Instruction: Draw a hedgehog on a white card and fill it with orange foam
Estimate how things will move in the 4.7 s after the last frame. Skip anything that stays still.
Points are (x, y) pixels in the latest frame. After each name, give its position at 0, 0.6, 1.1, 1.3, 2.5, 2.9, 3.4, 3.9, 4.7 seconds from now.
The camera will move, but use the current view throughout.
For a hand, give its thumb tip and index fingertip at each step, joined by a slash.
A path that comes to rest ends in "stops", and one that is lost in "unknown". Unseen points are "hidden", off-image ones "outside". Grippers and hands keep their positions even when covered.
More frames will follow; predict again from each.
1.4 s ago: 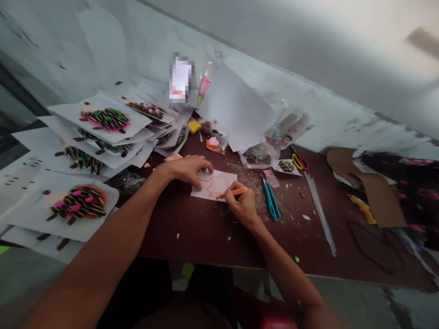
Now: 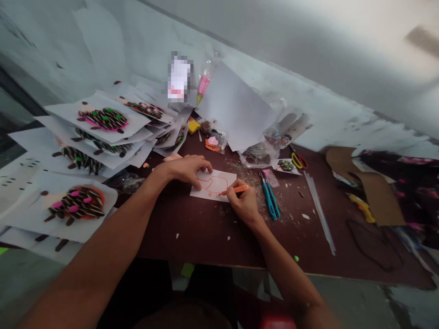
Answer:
orange marker pen: (234, 191) (243, 186) (243, 185) (243, 186) (244, 185) (243, 186) (244, 186) (247, 184) (248, 176)
left hand: (199, 187)/(209, 174) (199, 188)/(208, 174) (199, 188)/(208, 174) (199, 188)/(208, 174) (199, 187)/(209, 174) (199, 187)/(209, 173) (199, 186)/(209, 174) (203, 165)/(208, 163) (202, 169)/(203, 170)
right hand: (228, 187)/(230, 196) (239, 184)/(239, 191) (238, 183)/(238, 190) (238, 183)/(239, 190) (240, 183)/(241, 191) (238, 183)/(239, 190) (239, 184)/(239, 191) (243, 177)/(238, 174) (244, 184)/(241, 182)

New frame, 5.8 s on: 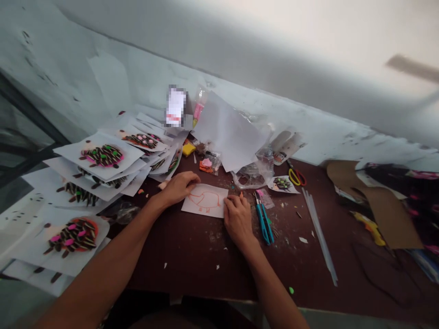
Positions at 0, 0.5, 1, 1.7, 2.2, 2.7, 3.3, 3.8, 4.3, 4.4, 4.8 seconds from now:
orange marker pen: (241, 196) (241, 195) (245, 199) (236, 204) (220, 200) (216, 200) (215, 200) (216, 200) stops
right hand: (226, 204)/(221, 202) (233, 205)/(224, 199) (245, 208)/(237, 205) (231, 203)/(233, 207) (213, 197)/(213, 203) stops

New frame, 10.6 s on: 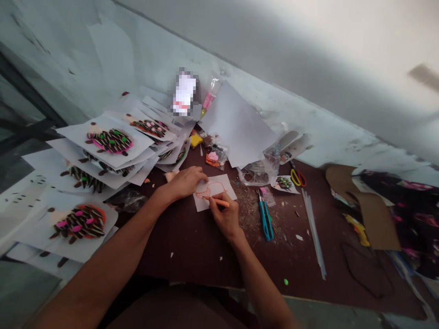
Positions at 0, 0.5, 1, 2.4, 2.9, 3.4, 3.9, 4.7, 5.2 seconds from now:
orange marker pen: (217, 201) (219, 201) (224, 200) (226, 194) stops
left hand: (198, 178)/(206, 182) (198, 179)/(206, 183) (197, 179)/(205, 183) (198, 179)/(208, 183) (203, 183)/(209, 183) (205, 192)/(208, 182) stops
right hand: (210, 197)/(210, 202) (213, 197)/(213, 204) (218, 196)/(217, 203) (220, 189)/(217, 193) (217, 189)/(216, 193) (216, 190)/(214, 192) (215, 190)/(215, 194) (217, 189)/(215, 191) (218, 189)/(217, 195)

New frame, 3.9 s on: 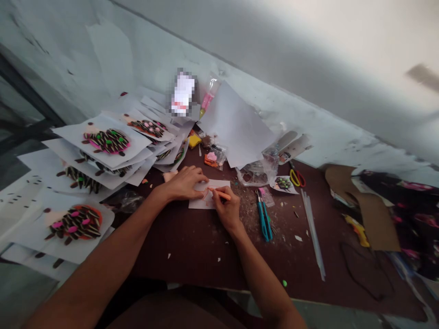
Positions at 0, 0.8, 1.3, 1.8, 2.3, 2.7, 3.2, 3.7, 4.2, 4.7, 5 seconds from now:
orange marker pen: (219, 193) (221, 192) (222, 194) (223, 192) (224, 194) (225, 192) (226, 192) (228, 192) stops
right hand: (213, 190)/(213, 194) (216, 189)/(213, 191) (216, 190)/(215, 195) (218, 188)/(215, 192) (219, 189)/(216, 195) (221, 188)/(219, 193) (221, 189)/(219, 194) (224, 187)/(224, 194) stops

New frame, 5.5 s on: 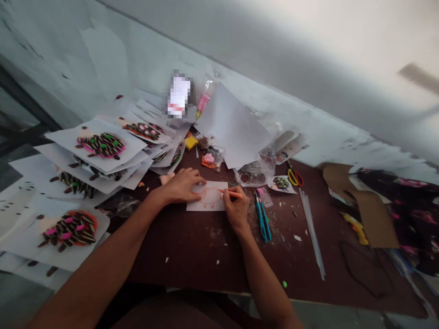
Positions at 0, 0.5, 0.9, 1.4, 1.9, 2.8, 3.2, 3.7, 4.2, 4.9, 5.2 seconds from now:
orange marker pen: (230, 193) (230, 193) (228, 195) (219, 195) (219, 196) (221, 196) (224, 195) (224, 196) (226, 196) stops
right hand: (226, 189)/(225, 196) (225, 189)/(225, 196) (223, 191)/(222, 197) (213, 193)/(212, 197) (213, 194)/(214, 199) (215, 193)/(215, 199) (218, 191)/(218, 197) (218, 192)/(217, 198) (220, 191)/(220, 198) stops

